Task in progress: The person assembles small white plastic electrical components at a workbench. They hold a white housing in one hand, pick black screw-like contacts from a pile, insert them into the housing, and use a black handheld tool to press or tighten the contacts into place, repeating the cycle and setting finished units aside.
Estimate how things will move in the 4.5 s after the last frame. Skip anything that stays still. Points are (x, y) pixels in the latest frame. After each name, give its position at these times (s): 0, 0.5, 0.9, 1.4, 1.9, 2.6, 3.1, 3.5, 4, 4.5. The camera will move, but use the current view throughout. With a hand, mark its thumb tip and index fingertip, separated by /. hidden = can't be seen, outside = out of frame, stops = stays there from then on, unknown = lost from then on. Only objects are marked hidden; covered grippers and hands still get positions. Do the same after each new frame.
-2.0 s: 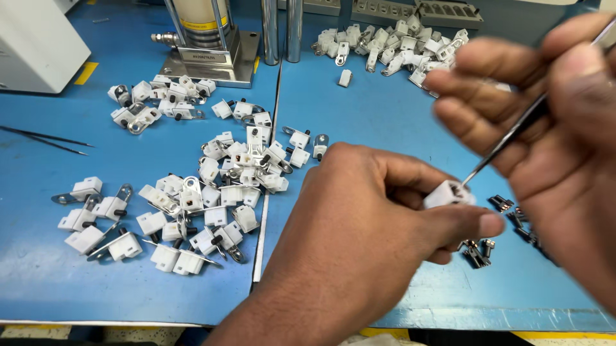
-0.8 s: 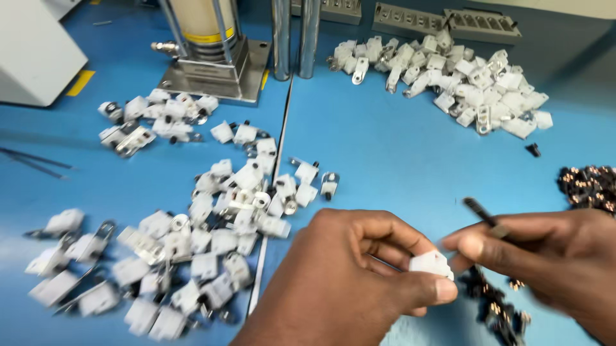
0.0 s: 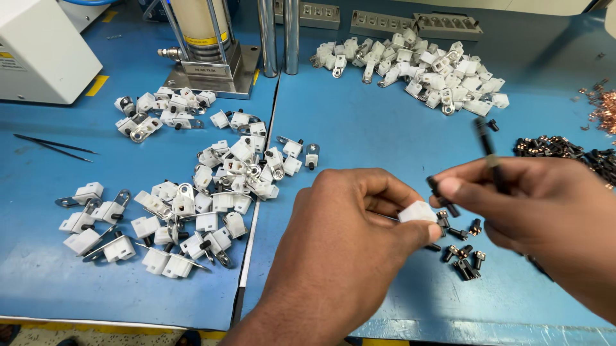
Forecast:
black metal tweezers: (494, 168) (448, 197) (460, 155) (442, 133) (510, 115) (498, 124) (344, 59) (494, 166) (521, 136) (517, 143)
white housing with metal tab: (417, 214) (385, 208) (381, 201) (390, 207) (413, 200) (421, 177) hidden hidden hidden hidden
white housing with metal tab: (339, 64) (339, 64) (339, 64) (339, 64) (339, 64) (339, 64) (342, 78) (394, 187) (413, 201) (402, 205)
black and copper contact: (443, 196) (411, 212) (418, 172) (417, 180) (415, 195) hidden hidden hidden hidden hidden
black and copper contact: hidden hidden hidden hidden hidden hidden hidden hidden (444, 171) (407, 201)
left hand: (432, 230)/(416, 224) (401, 223)/(385, 219) (400, 215)/(386, 213) (408, 234)/(400, 220) (423, 222)/(412, 208) (433, 183)/(428, 174) (281, 135)/(271, 123) (397, 167)/(396, 183) (437, 221)/(426, 203) (423, 226)/(411, 207)
right hand: (460, 194)/(459, 199) (426, 224)/(433, 214) (433, 192)/(434, 190) (434, 213)/(440, 188) (512, 63)/(493, 60) (450, 73)/(433, 73) (341, 78)/(358, 66) (439, 190)/(451, 172) (448, 155)/(444, 168) (499, 128)/(483, 130)

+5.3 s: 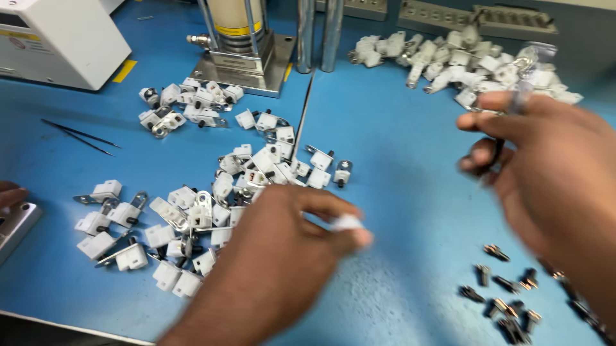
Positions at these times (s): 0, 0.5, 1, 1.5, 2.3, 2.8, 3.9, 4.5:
black metal tweezers: (508, 125) (468, 94) (523, 236) outside (613, 176) (510, 136) (550, 244) outside
white housing with metal tab: hidden (427, 120) (456, 250) (496, 230) (474, 250) (397, 219) hidden hidden
white housing with metal tab: hidden hidden hidden hidden hidden hidden (433, 285) (465, 217)
black and copper contact: hidden hidden hidden (495, 201) (486, 248) hidden hidden hidden
black and copper contact: hidden hidden hidden hidden hidden hidden (476, 268) (478, 186)
left hand: (369, 235)/(360, 227) (411, 152)/(384, 132) (489, 281)/(475, 260) (545, 266)/(504, 238) (512, 309)/(467, 269) (423, 233)/(414, 225) (455, 319)/(435, 285) (496, 240)/(467, 217)
right hand: (499, 114)/(489, 112) (450, 129)/(463, 140) (500, 259)/(494, 243) (546, 213)/(527, 201) outside (513, 127)/(498, 126) (498, 275)/(515, 275) (517, 214)/(520, 200)

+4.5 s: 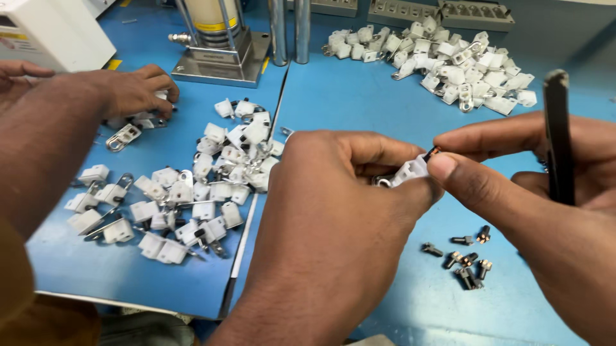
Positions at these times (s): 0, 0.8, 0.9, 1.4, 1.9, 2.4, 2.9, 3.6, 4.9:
black metal tweezers: (560, 159) (482, 103) (467, 103) (408, 40) (450, 154) (476, 174) (533, 218) (455, 162) (506, 230)
white housing with metal tab: (411, 172) (384, 177) (391, 166) (264, 156) hidden hidden hidden hidden hidden
white housing with metal tab: hidden hidden hidden hidden (386, 161) (406, 212) (406, 185) (416, 200) hidden
black and copper contact: (431, 153) (400, 172) hidden hidden hidden hidden hidden hidden hidden
black and copper contact: hidden hidden hidden hidden hidden hidden (421, 171) (429, 195) hidden
left hand: (433, 186)/(416, 175) (397, 196)/(397, 178) (401, 189)/(397, 173) (280, 174)/(269, 175) (392, 153)/(383, 165) (412, 227)/(409, 222) (431, 196)/(425, 185) (425, 219)/(414, 196) (415, 215)/(404, 216)
right hand: (463, 172)/(468, 163) (505, 1)/(437, 51) (498, 8)/(431, 53) (391, 55)/(399, 45) (422, 184)/(426, 156) (447, 232)/(451, 221) (444, 188)/(456, 172) (466, 44)/(400, 75) (465, 238)/(466, 212)

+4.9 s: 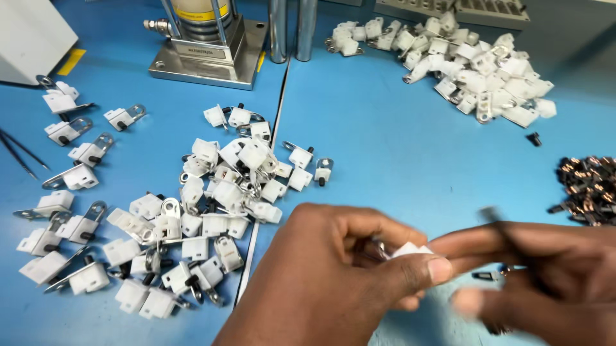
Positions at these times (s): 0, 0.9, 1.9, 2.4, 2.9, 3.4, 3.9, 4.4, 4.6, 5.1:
black metal tweezers: (520, 252) (580, 193) (515, 149) (506, 154) (495, 160) (483, 166) (451, 60) (411, 56) (431, 52) (432, 221)
white housing with metal tab: (409, 252) (461, 240) (409, 215) (148, 256) (135, 175) (411, 193) (308, 138) (288, 95) (241, 148) hidden
white housing with metal tab: hidden hidden hidden hidden hidden hidden hidden (422, 64) (398, 83) (355, 232)
black and copper contact: hidden (470, 199) (435, 208) (157, 243) (144, 164) hidden hidden hidden hidden hidden
left hand: (445, 262)/(423, 251) (518, 281)/(475, 241) (447, 251)/(413, 214) (159, 267)/(166, 242) (141, 197)/(166, 182) (433, 222)/(415, 198) (332, 141)/(319, 150) (301, 114)/(294, 111) (262, 149)/(256, 142) (319, 237)/(313, 231)
right hand: (476, 258)/(476, 229) (496, 220)/(487, 184) (580, 30)/(482, 61) (78, 54)/(102, 52) unknown

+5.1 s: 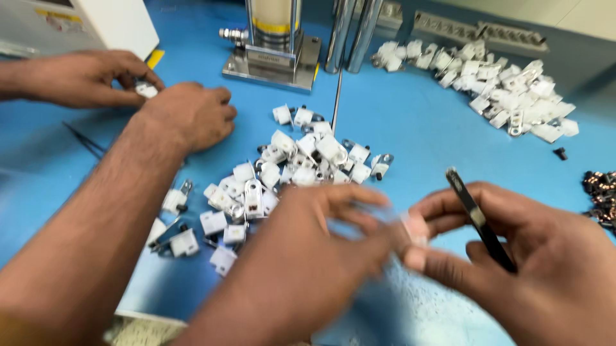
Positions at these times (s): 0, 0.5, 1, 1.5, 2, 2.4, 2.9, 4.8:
black metal tweezers: (481, 223) (558, 250) outside (587, 272) outside outside (555, 150) hidden
white housing with metal tab: (412, 229) (491, 292) (525, 237) (464, 325) (478, 336) (591, 303) (449, 179) hidden
black and copper contact: hidden (503, 264) (542, 225) (532, 259) (507, 341) hidden hidden hidden
left hand: (395, 225)/(377, 224) (485, 287)/(478, 291) (541, 270)/(514, 246) outside/(495, 329) outside/(481, 334) outside/(591, 318) (491, 183)/(464, 193) (399, 130)/(365, 114)
right hand: (425, 261)/(440, 231) (525, 268)/(526, 256) (573, 223)/(560, 223) (502, 292)/(520, 295) outside/(611, 142) outside (554, 113)/(550, 107) unknown

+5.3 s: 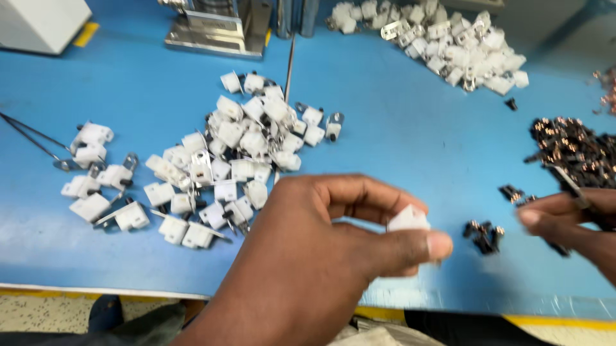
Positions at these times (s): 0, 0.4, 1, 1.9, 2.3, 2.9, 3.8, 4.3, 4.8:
black metal tweezers: (579, 197) (524, 212) (558, 126) (510, 96) (481, 104) (504, 181) (517, 225) (578, 160) (481, 130)
white housing with metal tab: (409, 222) (456, 207) (470, 165) (427, 156) (443, 135) hidden hidden hidden hidden
white housing with metal tab: hidden hidden hidden hidden hidden hidden (440, 241) (461, 178) (395, 175)
black and copper contact: hidden (474, 236) (452, 166) (442, 147) hidden hidden hidden hidden hidden
black and copper contact: hidden hidden hidden hidden hidden hidden (474, 232) (478, 157) (409, 172)
left hand: (441, 246)/(415, 231) (480, 234)/(453, 224) (503, 195)/(466, 186) (458, 195)/(429, 183) (477, 146)/(448, 135) (229, 140)/(210, 131) (454, 257)/(436, 256) (493, 204)/(452, 187) (428, 189)/(407, 180)
right hand: (509, 218)/(514, 221) (484, 237)/(500, 241) (494, 178)/(495, 159) outside/(471, 3) (535, 1)/(473, 25) (468, 99)/(469, 91) (487, 244)/(486, 227) (514, 159)/(496, 159) (469, 133)/(457, 119)

